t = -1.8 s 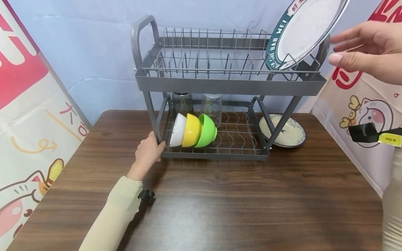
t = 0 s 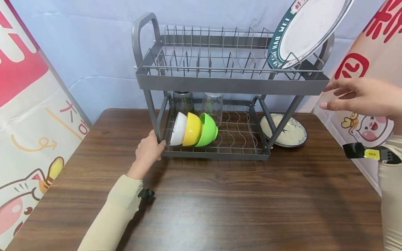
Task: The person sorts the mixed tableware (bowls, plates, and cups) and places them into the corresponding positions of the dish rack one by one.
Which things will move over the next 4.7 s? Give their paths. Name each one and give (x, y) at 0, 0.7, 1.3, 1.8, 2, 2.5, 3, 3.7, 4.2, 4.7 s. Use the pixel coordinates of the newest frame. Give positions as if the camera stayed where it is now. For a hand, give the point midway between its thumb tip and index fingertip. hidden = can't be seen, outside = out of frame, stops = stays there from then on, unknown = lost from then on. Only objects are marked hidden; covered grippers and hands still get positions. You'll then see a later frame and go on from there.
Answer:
right hand: (328, 100) (316, 112) (313, 120) (306, 125) (305, 127) (302, 132) unknown

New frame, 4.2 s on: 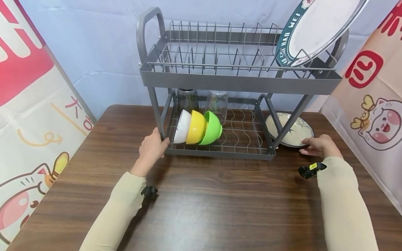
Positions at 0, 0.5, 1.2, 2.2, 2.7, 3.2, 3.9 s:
cream plate with blue fish pattern: (290, 130) (291, 130) (291, 129) (291, 128) (302, 120) (304, 117) (316, 117)
right hand: (307, 144) (308, 144) (313, 136) (314, 133) (322, 126) (323, 121) (337, 119)

